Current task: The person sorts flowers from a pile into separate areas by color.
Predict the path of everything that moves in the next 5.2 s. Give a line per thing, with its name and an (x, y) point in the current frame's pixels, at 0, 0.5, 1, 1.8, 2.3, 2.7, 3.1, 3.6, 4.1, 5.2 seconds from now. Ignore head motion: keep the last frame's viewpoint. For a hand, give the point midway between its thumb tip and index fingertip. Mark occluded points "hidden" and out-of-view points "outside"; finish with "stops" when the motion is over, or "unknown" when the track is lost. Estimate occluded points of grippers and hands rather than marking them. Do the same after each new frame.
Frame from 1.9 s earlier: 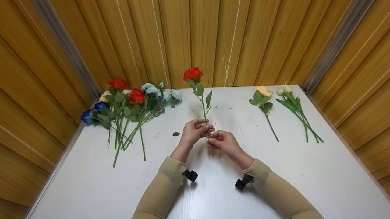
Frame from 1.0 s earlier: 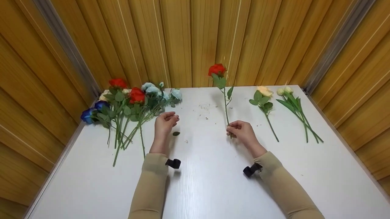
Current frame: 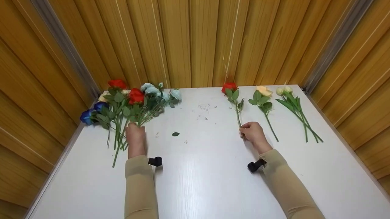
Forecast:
red rose: (139, 119) (139, 119) (141, 120) (140, 119) (143, 110) (158, 103) (179, 104) (196, 109) (202, 111) (230, 103)
left hand: (142, 128) (144, 134) (150, 132) (150, 129) (152, 120) (167, 115) (187, 116) (204, 121) (210, 125) (161, 115)
right hand: (243, 131) (245, 132) (245, 133) (246, 131) (244, 127) (236, 127) (224, 132) (211, 141) (210, 143) (237, 126)

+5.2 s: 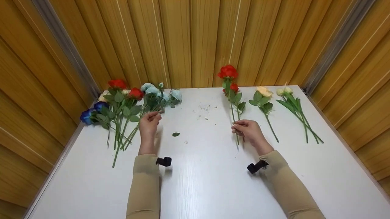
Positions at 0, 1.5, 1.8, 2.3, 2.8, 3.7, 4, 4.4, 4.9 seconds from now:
red rose: (231, 103) (240, 110) stops
light blue flower sprig: (158, 108) (159, 112) (161, 113) (164, 115) (163, 111) (179, 95) (189, 95) (199, 95) (199, 97)
left hand: (162, 116) (148, 133) (153, 133) (163, 134) (165, 128) (187, 118) (196, 119) (206, 122) (206, 120)
right hand: (237, 126) (246, 127) (245, 127) (246, 127) (248, 124) (235, 124) (226, 128) (211, 137) (205, 137)

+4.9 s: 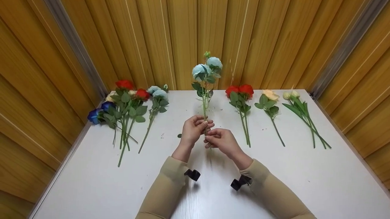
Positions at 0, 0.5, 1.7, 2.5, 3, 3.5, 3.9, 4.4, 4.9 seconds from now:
light blue flower sprig: (205, 99) (202, 104) (208, 115) stops
light blue flower sprig: (153, 115) (153, 115) (155, 115) (159, 117) (162, 117) (166, 114) (171, 105) (191, 101) (199, 98)
left hand: (211, 122) (204, 122) (151, 133) (163, 133) (165, 131) (171, 127) (178, 121) (198, 121) (209, 123)
right hand: (210, 139) (210, 140) (216, 145) (216, 144) (217, 145) (218, 142) (217, 139) (209, 140) (207, 139)

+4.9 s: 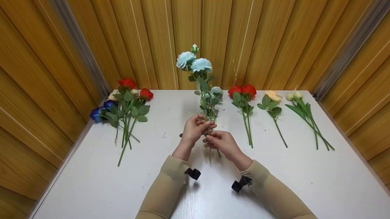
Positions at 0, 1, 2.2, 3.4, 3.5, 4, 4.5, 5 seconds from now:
light blue flower sprig: (203, 97) (215, 106) (219, 113) stops
dark blue rose: (112, 122) (112, 122) (112, 122) (126, 121) (126, 121) (119, 113) (113, 105) (146, 98)
bunch of mixed roses: (128, 111) (128, 111) (128, 110) (142, 111) stops
left hand: (212, 123) (185, 115) (135, 135) (139, 132) (138, 131) (135, 127) (133, 117) (160, 110)
right hand: (209, 139) (221, 137) (225, 145) (224, 147) (224, 146) (225, 142) (227, 134) (222, 132)

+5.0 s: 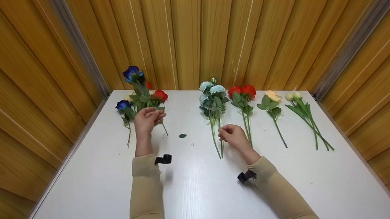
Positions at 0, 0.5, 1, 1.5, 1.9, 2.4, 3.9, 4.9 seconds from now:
dark blue rose: (146, 99) (186, 101) (202, 107) (197, 107) (192, 103) (186, 108) (190, 113) (190, 114)
white tulip: hidden hidden hidden hidden hidden hidden (151, 114) (154, 104)
left hand: (160, 111) (196, 118) (211, 124) (207, 123) (173, 117) (151, 132) (158, 125) (171, 119)
right hand: (222, 132) (215, 135) (210, 138) (206, 139) (200, 131) (191, 130) (193, 133) (173, 129)

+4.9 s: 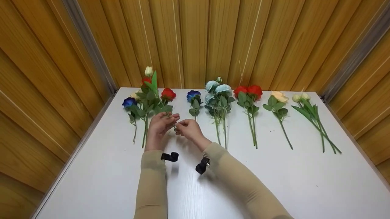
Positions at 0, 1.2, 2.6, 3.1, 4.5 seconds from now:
white tulip: (160, 102) (170, 102) (245, 97) (281, 94) hidden
left hand: (176, 117) (180, 111) (149, 134) (148, 134) (153, 123)
right hand: (178, 127) (183, 128) (255, 123) (286, 119) unknown

